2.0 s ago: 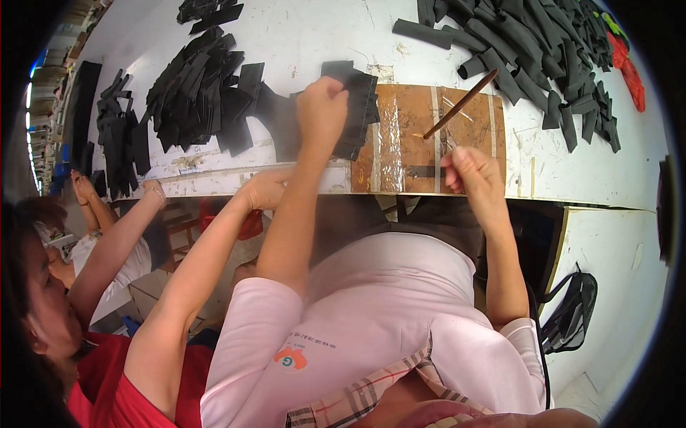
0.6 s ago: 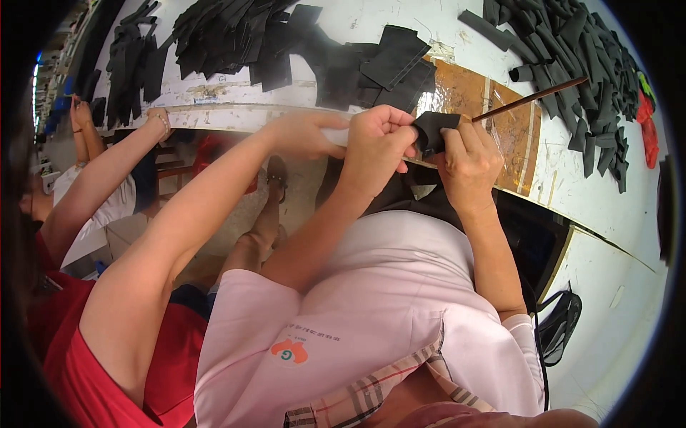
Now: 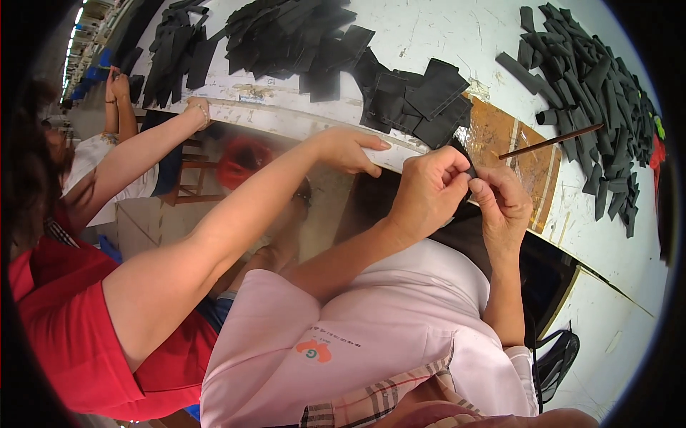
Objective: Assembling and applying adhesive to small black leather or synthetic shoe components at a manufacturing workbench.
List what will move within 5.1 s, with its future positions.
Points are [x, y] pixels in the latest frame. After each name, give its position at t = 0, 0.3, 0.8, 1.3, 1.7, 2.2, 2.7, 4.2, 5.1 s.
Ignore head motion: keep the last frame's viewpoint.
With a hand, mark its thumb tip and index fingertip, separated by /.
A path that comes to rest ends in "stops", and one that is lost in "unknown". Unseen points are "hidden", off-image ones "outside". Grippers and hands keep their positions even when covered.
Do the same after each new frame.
black fabric sleeve piece: [461, 158] [440, 143] [457, 146] [451, 182] [467, 177] [542, 201] [563, 128] [542, 143] [555, 131]
left hand: [463, 176]/[462, 172] [449, 165]/[449, 160] [455, 174]/[456, 155] [432, 192]/[447, 167] [462, 180]/[469, 164] [540, 189]/[548, 173] [549, 103]/[565, 107] [527, 140]/[528, 129] [567, 133]/[568, 125]
right hand: [469, 186]/[479, 174] [464, 175]/[468, 166] [470, 172]/[468, 170] [466, 169]/[460, 181] [483, 176]/[483, 181] [563, 193]/[554, 203] [567, 127]/[559, 145] [614, 103]/[610, 93] [534, 151]/[540, 159]

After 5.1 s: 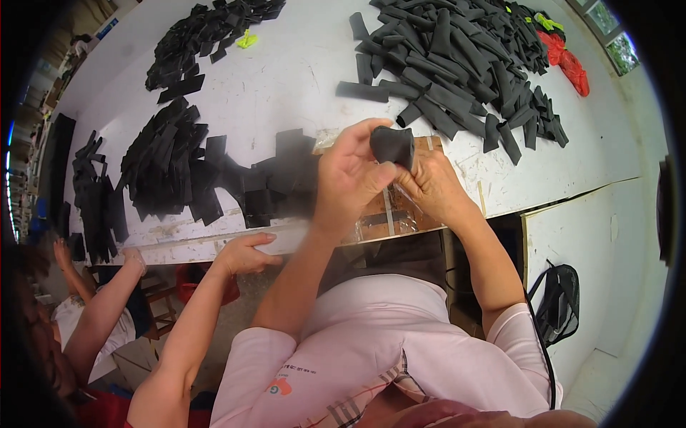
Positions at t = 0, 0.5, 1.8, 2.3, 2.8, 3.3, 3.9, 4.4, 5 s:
black fabric sleeve piece: [392, 147] [402, 152] [394, 152] [381, 139] [408, 148] [499, 70] hidden hidden hidden
black fabric sleeve piece: [293, 160] [293, 160] [293, 160] [293, 160] [293, 160] [294, 157] [296, 152] [282, 143] [301, 193]
left hand: [392, 152]/[393, 138] [415, 152]/[413, 145] [372, 139]/[375, 116] [359, 131]/[364, 117] [407, 138]/[411, 135] [253, 121]/[233, 97] [288, 162]/[280, 159] [268, 160]/[264, 164] [278, 216]/[259, 196]
right hand: [387, 175]/[402, 173] [406, 185]/[415, 172] [415, 151]/[406, 65] [391, 162]/[401, 161] [398, 167]/[405, 170] [465, 81]/[453, 94] [428, 181]/[415, 182] [416, 183]/[411, 184] [307, 242]/[306, 227]

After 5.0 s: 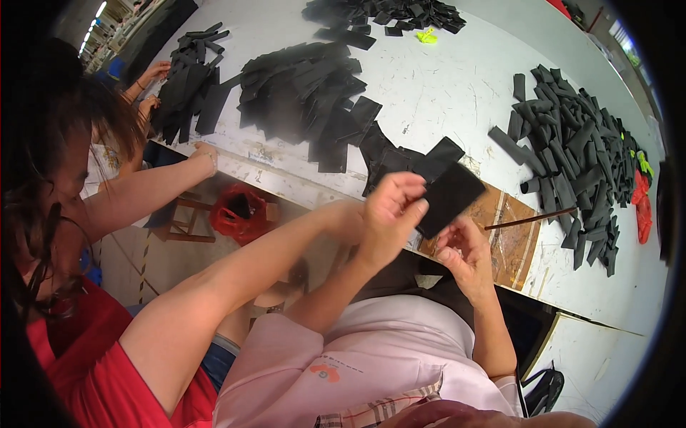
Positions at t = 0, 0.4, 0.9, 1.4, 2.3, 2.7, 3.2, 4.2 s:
black fabric sleeve piece: [449, 199] [453, 224] [447, 220] [442, 248] [444, 240] [451, 246] [463, 270] [558, 208]
left hand: [425, 206]/[418, 179] [431, 224]/[428, 203] [425, 212]/[426, 212] [423, 244]/[426, 239] [440, 257]/[442, 244] [436, 247]/[438, 235] [457, 277]/[466, 257] [536, 183]/[548, 183]
right hand: [441, 243]/[441, 230] [444, 232]/[448, 235] [454, 243]/[461, 236] [453, 259]/[461, 248] [451, 254]/[454, 253] [454, 255]/[452, 262] [474, 264]/[474, 266] [556, 198]/[543, 211]

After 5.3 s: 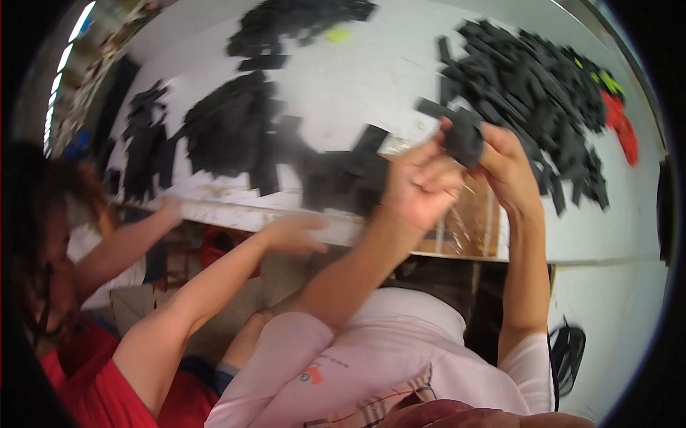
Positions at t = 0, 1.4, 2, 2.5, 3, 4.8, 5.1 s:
black fabric sleeve piece: [463, 137] [481, 173] [464, 166] [461, 166] [459, 157] [457, 167] [468, 159]
left hand: [432, 138]/[438, 124] [471, 168]/[480, 154] [452, 159]/[456, 153] [453, 163]/[456, 141] [461, 158]/[468, 149] [445, 148]/[455, 134] [464, 144]/[467, 139]
right hand: [469, 141]/[464, 154] [460, 197]/[474, 180] [453, 184]/[467, 195] [478, 183]/[475, 167] [455, 187]/[470, 176] [448, 188]/[456, 184] [453, 185]/[457, 182]

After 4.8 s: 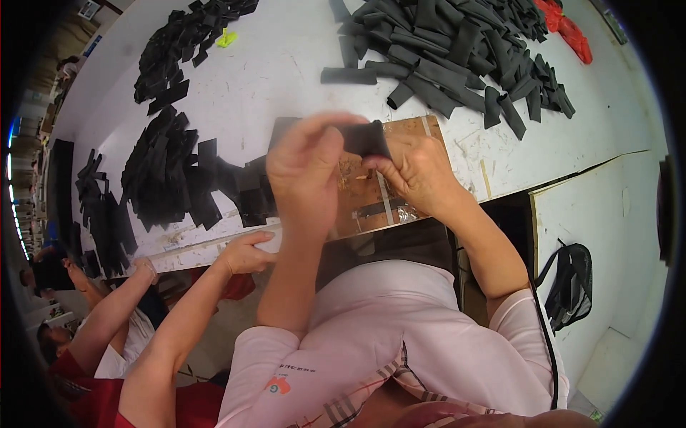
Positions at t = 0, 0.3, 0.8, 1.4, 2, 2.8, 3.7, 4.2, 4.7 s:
black fabric sleeve piece: [362, 139] [374, 124] hidden hidden hidden hidden hidden hidden hidden
black fabric sleeve piece: hidden hidden [293, 167] [333, 168] [343, 190] [353, 197] [319, 213] [333, 202] [361, 215]
left hand: [330, 129]/[340, 107] [357, 113]/[360, 105] [313, 179]/[303, 178] [342, 195]/[339, 198] [318, 218]/[317, 217] [324, 235]/[325, 223] [321, 225]/[321, 223] [330, 218]/[325, 208] [341, 253]/[351, 216]
right hand: [365, 162]/[376, 153] [369, 157]/[376, 150] [413, 158]/[399, 184] [323, 225]/[327, 223] [342, 210]/[339, 209] [339, 207]/[335, 213] [338, 231]/[335, 224] [350, 217]/[346, 215] [365, 223]/[352, 202]

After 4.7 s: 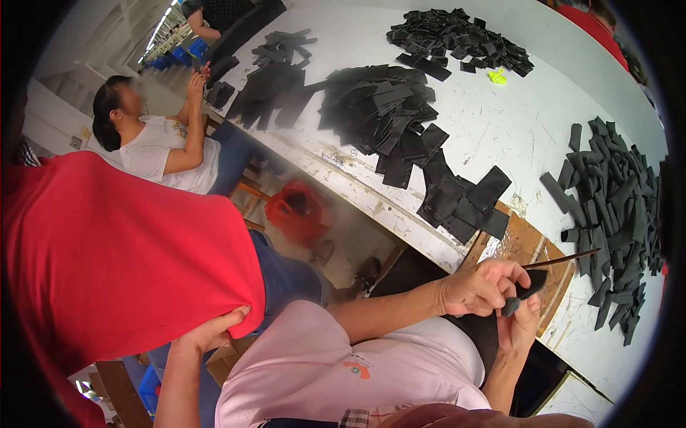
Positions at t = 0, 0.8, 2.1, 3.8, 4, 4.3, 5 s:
black fabric sleeve piece: [524, 289] [523, 276] [506, 293] [533, 288] [588, 264] [586, 237] [601, 264]
left hand: [499, 302]/[520, 284] [504, 280]/[510, 275] [504, 286]/[521, 276] [539, 273]/[548, 265] [588, 251]/[594, 244] [587, 217]/[588, 218] [602, 237]/[607, 235]
right hand: [520, 296]/[517, 276] [522, 288]/[517, 296] [521, 280]/[513, 285] [548, 280]/[544, 290] [598, 270]/[598, 280] [601, 234]/[594, 244] [616, 252]/[609, 257]

